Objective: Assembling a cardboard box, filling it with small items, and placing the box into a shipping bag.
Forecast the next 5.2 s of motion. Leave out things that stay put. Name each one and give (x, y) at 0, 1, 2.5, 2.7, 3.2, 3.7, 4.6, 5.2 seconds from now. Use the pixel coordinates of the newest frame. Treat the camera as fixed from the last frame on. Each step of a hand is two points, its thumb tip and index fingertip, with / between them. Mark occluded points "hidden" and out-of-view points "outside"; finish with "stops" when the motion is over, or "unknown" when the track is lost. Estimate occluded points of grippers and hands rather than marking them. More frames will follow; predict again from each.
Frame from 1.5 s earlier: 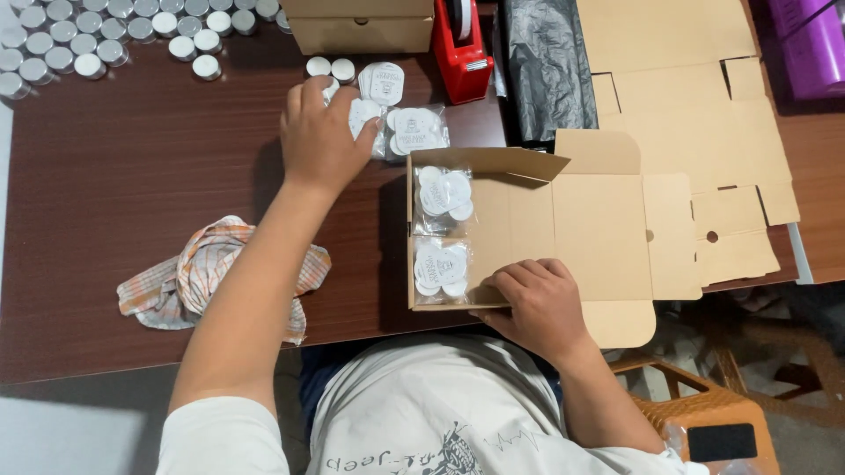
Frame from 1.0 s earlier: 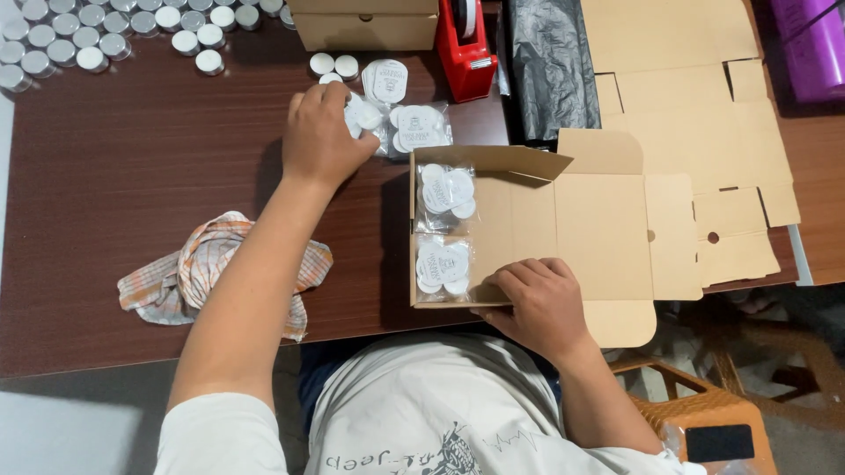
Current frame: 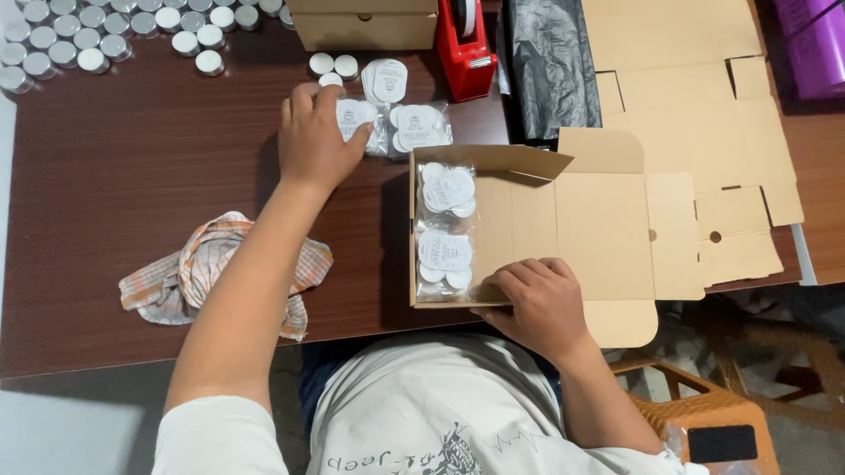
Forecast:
clear packet of tealights: (354, 125) (353, 131) (453, 185) stops
clear packet of tealights: (419, 127) (419, 127) (419, 127) (419, 127) (419, 127) (419, 127) (418, 129) (396, 123)
left hand: (365, 130)/(345, 98) (369, 150)/(337, 111) (449, 268)/(482, 220) (438, 280)/(465, 245) (476, 292)/(493, 226) (466, 298)/(475, 211) (388, 161)/(419, 114) (386, 162)/(390, 104)

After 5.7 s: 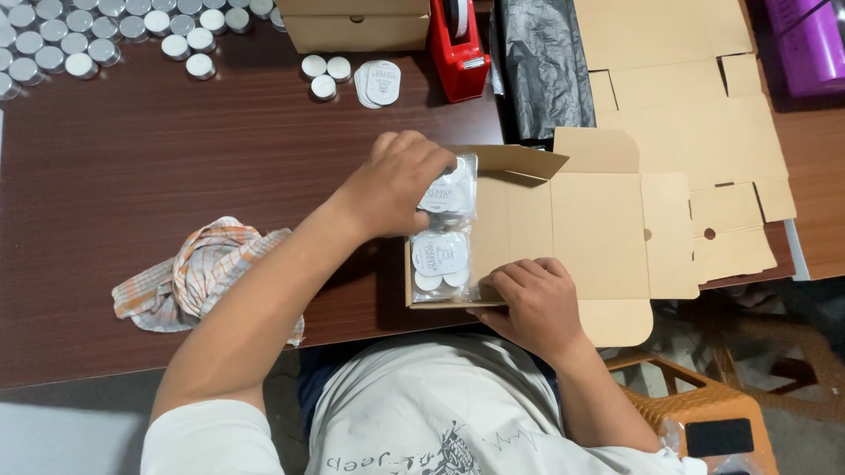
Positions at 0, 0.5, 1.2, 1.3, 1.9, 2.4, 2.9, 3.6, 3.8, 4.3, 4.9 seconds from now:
cardboard mailer box: (506, 228) (504, 229) (503, 230) (503, 229) (500, 237) (496, 237) (489, 240) (485, 242) stops
clear packet of tealights: (444, 189) (449, 200) (466, 283) stops
clear packet of tealights: (449, 195) (447, 192) (445, 187) (447, 187) (399, 270) stops
left hand: (416, 213)/(447, 168) (435, 233)/(466, 166) (458, 188)/(444, 145) (455, 191)/(441, 149) (462, 162)/(450, 158) (477, 146)/(503, 148) (481, 179)/(508, 156) (490, 191)/(496, 175) (487, 185)/(495, 170) (480, 182)/(491, 172) (440, 180)/(456, 168)
right hand: (483, 308)/(489, 285) (482, 309)/(486, 286) (468, 309)/(486, 283) (484, 316)/(519, 282) (486, 318)/(533, 270) (486, 319)/(528, 271) (487, 320)/(529, 272) (499, 326)/(537, 271) (557, 294)/(606, 274) (613, 287)/(694, 289) (622, 256)/(639, 244)

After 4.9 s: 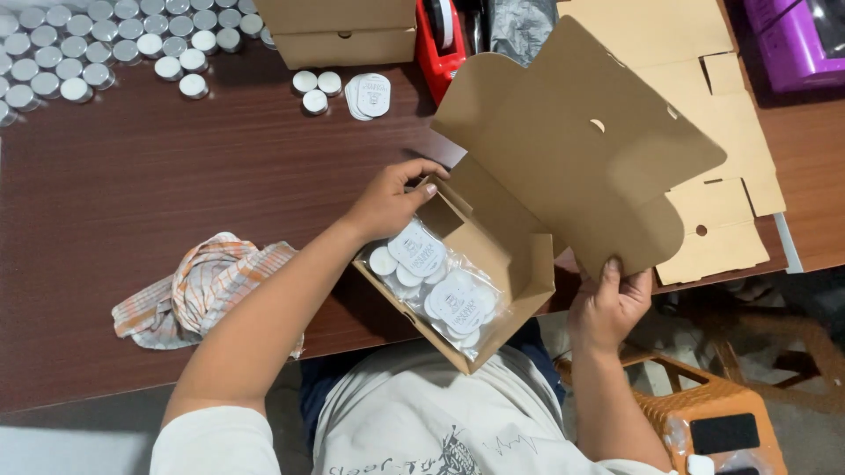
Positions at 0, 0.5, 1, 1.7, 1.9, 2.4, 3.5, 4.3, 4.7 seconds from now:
cardboard mailer box: (482, 251) (447, 228) stops
left hand: (433, 187)/(449, 174) (384, 207)/(384, 186) (370, 169)/(319, 147) (372, 181)/(365, 157) (374, 196)/(369, 167) (378, 211)/(387, 193) (378, 209)/(385, 200) (383, 217)/(360, 192) (372, 212)/(361, 192)
right hand: (616, 255)/(632, 242) (540, 164)/(540, 144) (522, 176)/(537, 154) (512, 193)/(529, 152) (513, 200)/(534, 152) (513, 199)/(496, 184) (509, 203)/(503, 194) (499, 209)/(588, 173) (515, 224)/(532, 192)

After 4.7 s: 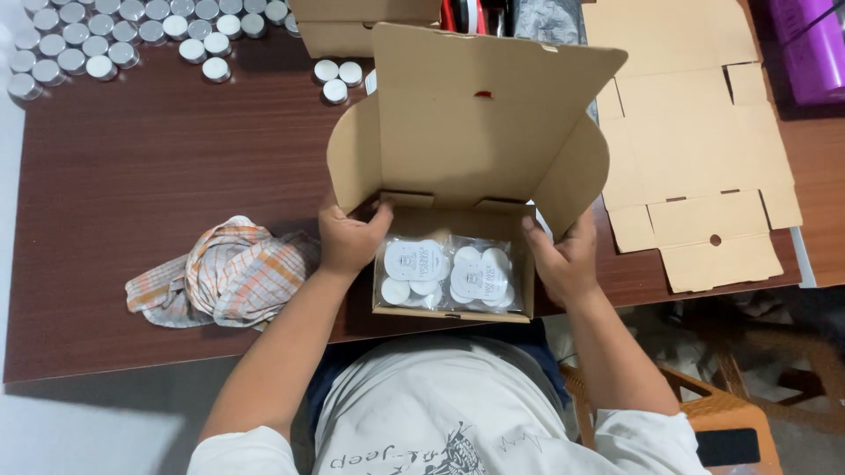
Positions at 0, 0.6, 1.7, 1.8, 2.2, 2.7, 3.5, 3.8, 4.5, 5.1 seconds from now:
cardboard mailer box: (457, 222) (453, 231) (454, 246) (455, 246) (456, 247) (453, 256) (462, 273) (457, 270) (456, 254) (451, 257)
left hand: (386, 204)/(377, 184) (355, 235)/(378, 213) (334, 236)/(376, 194) (335, 235)/(375, 197) (355, 230)/(387, 192) (346, 242)/(382, 188) (380, 330)/(379, 221) (371, 388)/(380, 235) (413, 318)/(385, 233) (402, 300)/(389, 249)
right hand: (528, 224)/(549, 192) (523, 249)/(542, 202) (568, 251)/(541, 207) (577, 249)/(535, 205) (572, 248)/(532, 207) (578, 252)/(529, 209) (570, 326)/(535, 219) (570, 375)/(537, 233) (513, 319)/(518, 237) (513, 298)/(501, 256)

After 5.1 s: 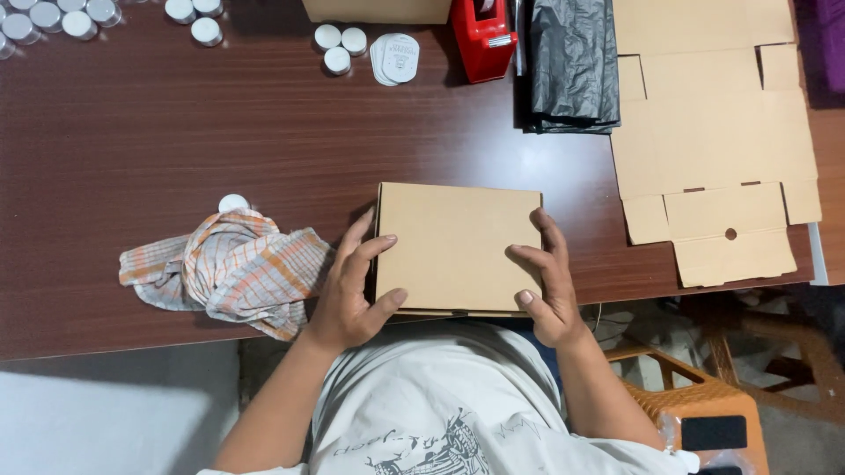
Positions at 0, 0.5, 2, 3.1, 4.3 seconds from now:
cardboard mailer box: (458, 249) (457, 252) (443, 239) (442, 217) (448, 215)
left hand: (406, 293)/(393, 239) (407, 281)/(365, 210) (429, 291)/(392, 200) (432, 290)/(436, 199) (436, 312)/(444, 213)
right hand: (521, 294)/(510, 249) (517, 281)/(553, 212) (494, 266)/(527, 192) (499, 228)/(491, 179) (601, 102)/(633, 85)

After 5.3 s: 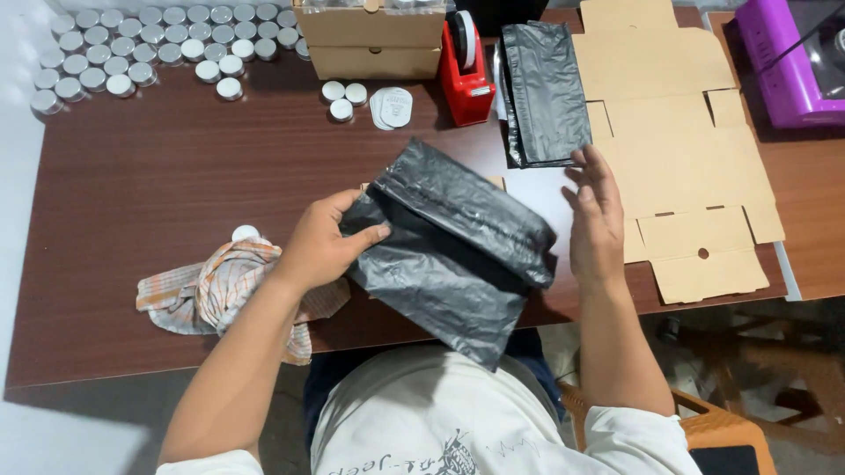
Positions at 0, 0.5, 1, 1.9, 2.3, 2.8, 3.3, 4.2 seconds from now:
cardboard mailer box: (442, 235) (442, 235) (442, 235) (442, 235) (443, 235) (466, 258) (536, 251) (528, 239)
black plastic shipping bag: (446, 251) (428, 269) (366, 220) (319, 233) (291, 216) (295, 210) (315, 202) (326, 123)
left hand: (391, 228)/(389, 203) (389, 236)/(384, 208) (242, 163)/(185, 96) (373, 274)/(376, 271) (356, 273)/(350, 251) (361, 278)/(348, 246) (385, 270)/(387, 246) (278, 209)/(279, 202)
right hand: (584, 189)/(589, 149) (466, 258)/(465, 213) (511, 215)/(508, 215) (466, 267)/(472, 222) (513, 318)/(488, 182) (514, 336)/(516, 242) (573, 344)/(604, 246) (568, 331)/(597, 239)

